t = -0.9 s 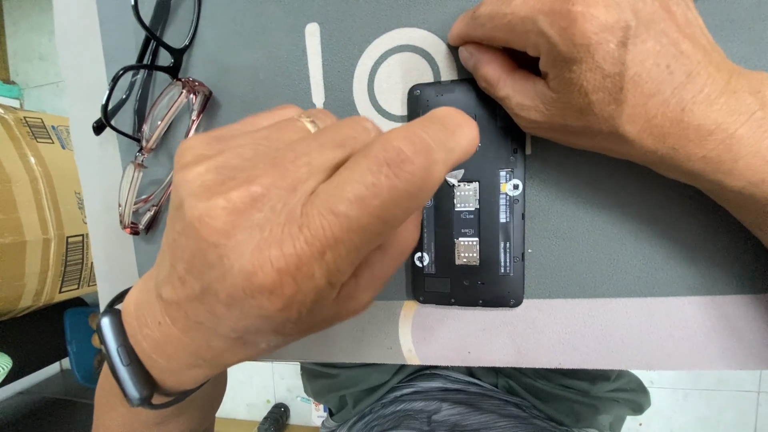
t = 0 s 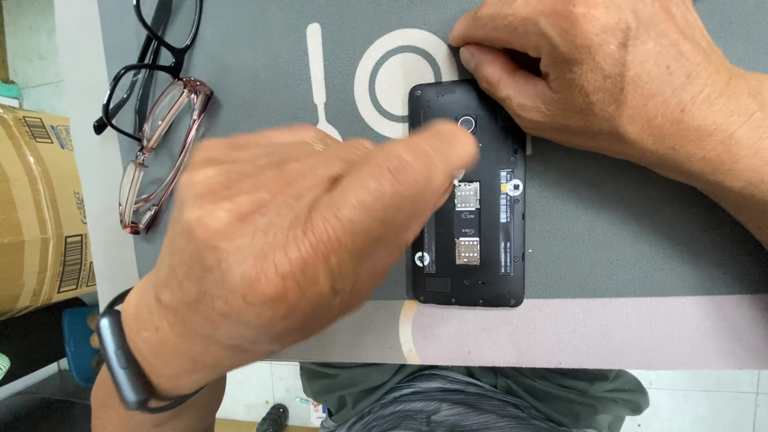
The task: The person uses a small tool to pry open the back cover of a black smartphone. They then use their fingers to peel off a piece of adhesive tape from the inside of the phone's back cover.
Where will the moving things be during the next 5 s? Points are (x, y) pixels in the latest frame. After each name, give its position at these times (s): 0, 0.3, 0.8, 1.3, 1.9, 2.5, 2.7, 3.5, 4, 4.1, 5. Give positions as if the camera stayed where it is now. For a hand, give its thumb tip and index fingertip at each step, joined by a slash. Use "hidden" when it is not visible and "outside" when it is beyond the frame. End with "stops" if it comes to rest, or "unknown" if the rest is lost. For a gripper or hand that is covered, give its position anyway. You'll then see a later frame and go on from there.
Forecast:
gold precision screwdriver: (457, 178) (457, 177) (456, 176) (420, 188) (377, 202) hidden hidden (459, 170) (411, 108) (425, 113) (455, 142)
left hand: (381, 149)/(451, 170) (368, 159)/(455, 169) (367, 130)/(438, 163) (445, 199)/(491, 170) (384, 197)/(488, 196) (362, 149)/(452, 154) (384, 147)/(452, 162) (419, 129)/(475, 102) (400, 119)/(466, 24) (410, 118)/(480, 53) (354, 27)/(379, 12)
right hand: (487, 38)/(481, 60) (486, 41)/(482, 60) (484, 40)/(485, 63) (484, 38)/(488, 62) (489, 37)/(478, 56) (488, 38)/(472, 45) (486, 38)/(479, 51) (487, 42)/(470, 40) (424, 158)/(473, 166) (423, 162)/(473, 155) (428, 155)/(420, 25)

